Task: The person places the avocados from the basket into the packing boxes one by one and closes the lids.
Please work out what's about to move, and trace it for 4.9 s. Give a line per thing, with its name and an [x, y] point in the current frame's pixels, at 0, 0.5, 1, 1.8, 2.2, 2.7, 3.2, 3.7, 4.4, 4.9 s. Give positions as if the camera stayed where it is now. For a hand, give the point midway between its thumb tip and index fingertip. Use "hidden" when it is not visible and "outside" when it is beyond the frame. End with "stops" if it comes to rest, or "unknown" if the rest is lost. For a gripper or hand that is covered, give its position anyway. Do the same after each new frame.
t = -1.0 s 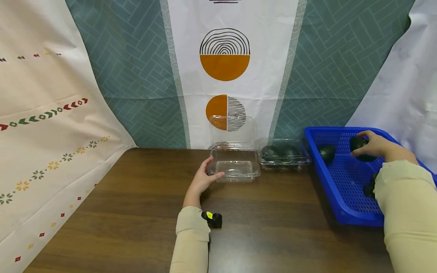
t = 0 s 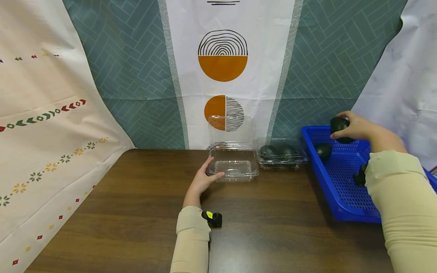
dark green avocado: [342, 130] [333, 126] [319, 125] [295, 126] [284, 128] [272, 130] [262, 135] [252, 141] [241, 158] [239, 162]
right hand: [333, 126] [323, 121] [309, 119] [287, 121] [276, 124] [265, 127] [255, 131] [246, 137] [234, 155] [234, 161]

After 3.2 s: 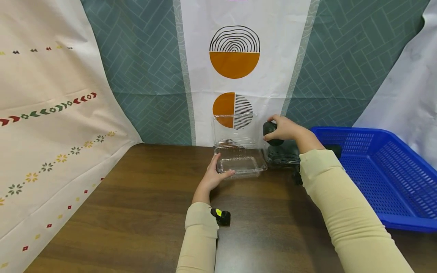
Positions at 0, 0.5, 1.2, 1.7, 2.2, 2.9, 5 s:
dark green avocado: [272, 133] [263, 140] [250, 156] [248, 160] stops
right hand: [264, 129] [255, 135] [242, 154] [241, 159] [241, 158] [315, 118] unknown

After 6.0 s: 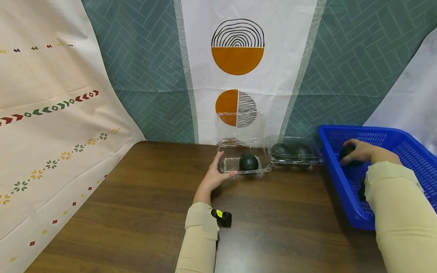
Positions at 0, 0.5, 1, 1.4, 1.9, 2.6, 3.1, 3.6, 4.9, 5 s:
dark green avocado: hidden [356, 143] [348, 131] [341, 124] [332, 122] [313, 121] [301, 124] [289, 125] [255, 136] [251, 138]

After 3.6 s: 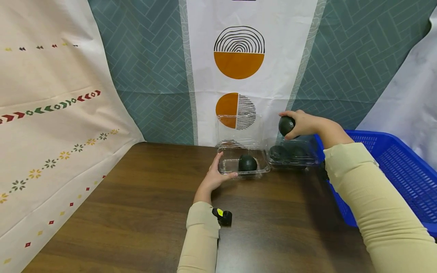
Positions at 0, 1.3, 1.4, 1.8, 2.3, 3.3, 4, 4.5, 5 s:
dark green avocado: [287, 127] [254, 137] [251, 139] [241, 143] [232, 154] [229, 162] stops
right hand: [280, 127] [248, 137] [245, 139] [234, 144] [226, 153] [224, 161] [224, 157] [255, 126] [262, 118]

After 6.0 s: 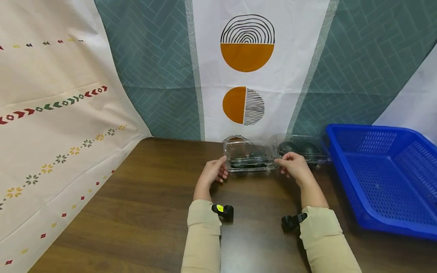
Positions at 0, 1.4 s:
dark green avocado: [257, 160] [246, 152]
dark green avocado: [238, 161] [225, 152]
clear plastic clamshell box: [250, 156] [235, 150]
left hand: [224, 164] [213, 157]
right hand: [277, 162] [256, 161]

